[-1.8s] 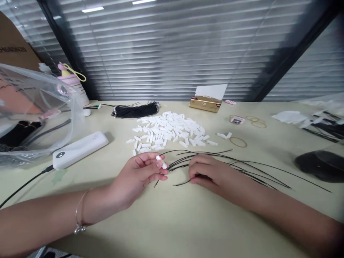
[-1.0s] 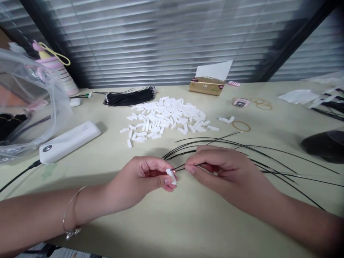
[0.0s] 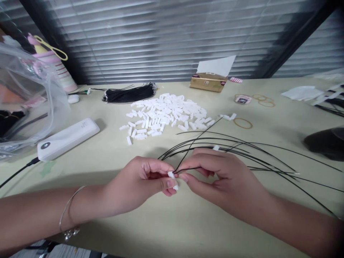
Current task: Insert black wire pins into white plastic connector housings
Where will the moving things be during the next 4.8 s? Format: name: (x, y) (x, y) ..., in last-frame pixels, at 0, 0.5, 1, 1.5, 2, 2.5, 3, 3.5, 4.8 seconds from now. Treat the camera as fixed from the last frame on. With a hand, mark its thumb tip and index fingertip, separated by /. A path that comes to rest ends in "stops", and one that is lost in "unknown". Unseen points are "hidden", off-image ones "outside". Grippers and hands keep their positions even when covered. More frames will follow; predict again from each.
white plastic connector housing: (173, 180) (173, 181) (173, 173) (172, 173) (171, 176) (162, 156) (164, 160) (174, 175) (178, 193)
thin black wire: (195, 140) (195, 141) (198, 140) (198, 143) (197, 140) (192, 132) (193, 134) (212, 143) (206, 171)
thin black wire: (258, 169) (259, 172) (264, 168) (263, 168) (263, 173) (241, 153) (246, 143) (258, 148) (244, 189)
thin black wire: hidden hidden hidden hidden hidden (210, 159) (241, 156) (250, 187) (247, 216)
left hand: (178, 183)/(181, 187) (178, 182)/(183, 191) (183, 178)/(179, 174) (179, 176)/(177, 176) (186, 181)/(179, 178) (168, 154)/(168, 157) (171, 162)/(170, 164) (179, 177)/(178, 175) (182, 199)/(181, 197)
right hand: (184, 170)/(181, 177) (183, 172)/(179, 184) (184, 167)/(180, 177) (187, 166)/(182, 175) (182, 169)/(178, 179) (212, 149)/(209, 151) (201, 155)/(202, 163) (193, 169)/(192, 179) (165, 146)/(168, 151)

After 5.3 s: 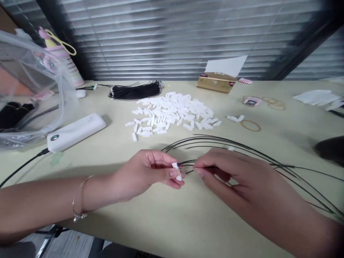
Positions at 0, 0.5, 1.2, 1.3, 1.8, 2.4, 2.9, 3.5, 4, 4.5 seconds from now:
white plastic connector housing: (177, 171) (178, 172) (177, 172) (177, 173) (178, 173) (178, 173) (176, 167) (174, 161) (173, 162) (175, 166)
thin black wire: (258, 179) (256, 177) (260, 175) (260, 175) (236, 164) (233, 165) (196, 172) (195, 163) (200, 160) hidden
thin black wire: hidden hidden hidden hidden (203, 137) (222, 143) (212, 171) (222, 185) (234, 183) (234, 175)
left hand: (184, 172)/(182, 172) (183, 173)/(182, 170) (183, 172)/(180, 168) (184, 173)/(180, 170) (185, 174)/(182, 173) (184, 174)/(182, 174) (182, 170)/(180, 164) (179, 160)/(178, 161) (178, 161)/(178, 162) (180, 168)/(179, 164)
right hand: (202, 168)/(199, 179) (203, 168)/(203, 182) (198, 175)/(198, 188) (195, 176)/(196, 190) (208, 136)/(208, 139) (201, 136)/(201, 140) (205, 174)/(202, 181) (200, 177)/(203, 177) (206, 184)/(209, 190) (202, 167)/(200, 174)

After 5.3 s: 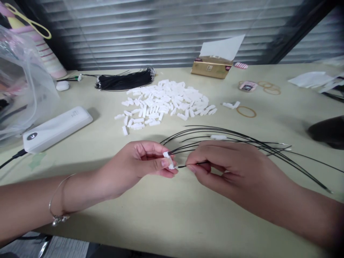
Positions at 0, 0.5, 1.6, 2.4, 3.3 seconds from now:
white plastic connector housing: (169, 161) (169, 161) (168, 164) (169, 164) (172, 169)
thin black wire: (242, 171) (249, 169) (254, 173) (253, 174) (198, 171)
left hand: (174, 162)/(173, 159) (176, 163)/(173, 161) (175, 161)/(173, 161) (175, 163)/(174, 160) (179, 169)/(177, 169)
right hand: (193, 163)/(193, 172) (193, 163)/(191, 173) (198, 161)/(197, 171) (197, 163)/(193, 174) (191, 155)/(192, 162)

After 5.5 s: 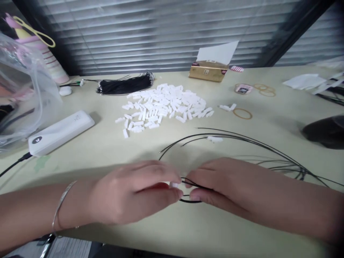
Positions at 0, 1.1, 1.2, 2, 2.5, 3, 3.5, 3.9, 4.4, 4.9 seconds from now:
white plastic connector housing: (175, 186) (169, 175) (169, 176) (170, 177) (170, 179) (169, 180) (170, 179) (170, 180) (168, 172) (168, 172)
thin black wire: (215, 191) (225, 181) (221, 179) (237, 169) (239, 173) (240, 176) (211, 164) (213, 166) hidden hidden
thin black wire: (226, 136) (226, 136) (226, 136) (226, 136) (226, 136) (226, 136) (224, 132) (226, 137) (224, 154) (214, 154)
left hand: (171, 194)/(185, 192) (177, 178)/(174, 169) (177, 178)/(173, 171) (177, 178)/(172, 171) (179, 180)/(171, 174) (181, 182)/(173, 176) (179, 183)/(171, 176) (179, 183)/(171, 177) (175, 174)/(168, 167) (175, 174)/(167, 166)
right hand: (192, 191)/(197, 189) (194, 172)/(195, 182) (190, 171)/(191, 182) (191, 166)/(187, 174) (187, 166)/(190, 178) (182, 168)/(186, 181) (166, 138)/(169, 144) (164, 142)/(167, 147) (188, 155)/(185, 164) (190, 160)/(190, 162)

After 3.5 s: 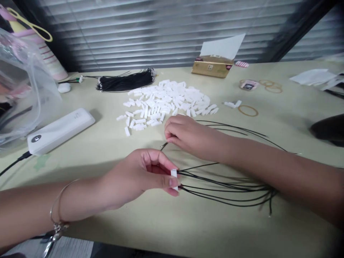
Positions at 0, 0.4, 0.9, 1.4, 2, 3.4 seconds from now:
white plastic connector housing: (174, 179) (175, 180) (172, 172) (172, 172) (172, 174) (174, 171)
thin black wire: (231, 130) (233, 135) (233, 154) (221, 153) (232, 154) (246, 165)
left hand: (184, 183)/(175, 176) (184, 183)/(176, 177) (179, 174)/(171, 167) (179, 173)/(171, 166) (180, 174)/(173, 169) (182, 175)/(174, 166)
right hand: (169, 137)/(172, 142) (167, 140)/(170, 145) (194, 154)/(190, 164) (195, 159)/(195, 162) (194, 162)/(196, 172) (191, 160)/(197, 173)

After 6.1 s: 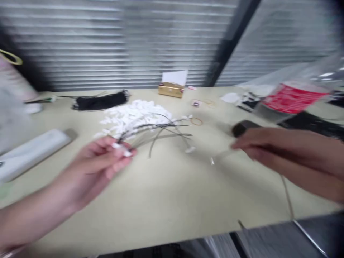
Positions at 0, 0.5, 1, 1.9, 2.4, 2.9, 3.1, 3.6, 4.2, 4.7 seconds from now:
white plastic connector housing: (122, 150) (140, 169) (141, 170) (142, 171) (143, 172) (143, 172) (143, 172) (142, 171) (142, 173) (136, 171)
thin black wire: (279, 172) (188, 177) (191, 180) (186, 154) (188, 154) (187, 156) (186, 156) (188, 156) (184, 157) (183, 170)
left hand: (132, 156)/(121, 152) (145, 169)/(138, 166) (146, 170)/(139, 166) (148, 172)/(141, 169) (149, 173)/(143, 171) (149, 172)/(143, 170) (148, 172)/(142, 170) (148, 172)/(143, 170) (150, 172)/(143, 172) (143, 170)/(136, 167)
right hand: (240, 149)/(227, 149) (159, 158)/(162, 165) (161, 160)/(165, 168) (158, 164)/(158, 172) (158, 167)/(160, 178) (160, 166)/(160, 176) (160, 167)/(161, 176) (159, 168)/(161, 180) (154, 171)/(156, 182) (146, 139)/(149, 143)

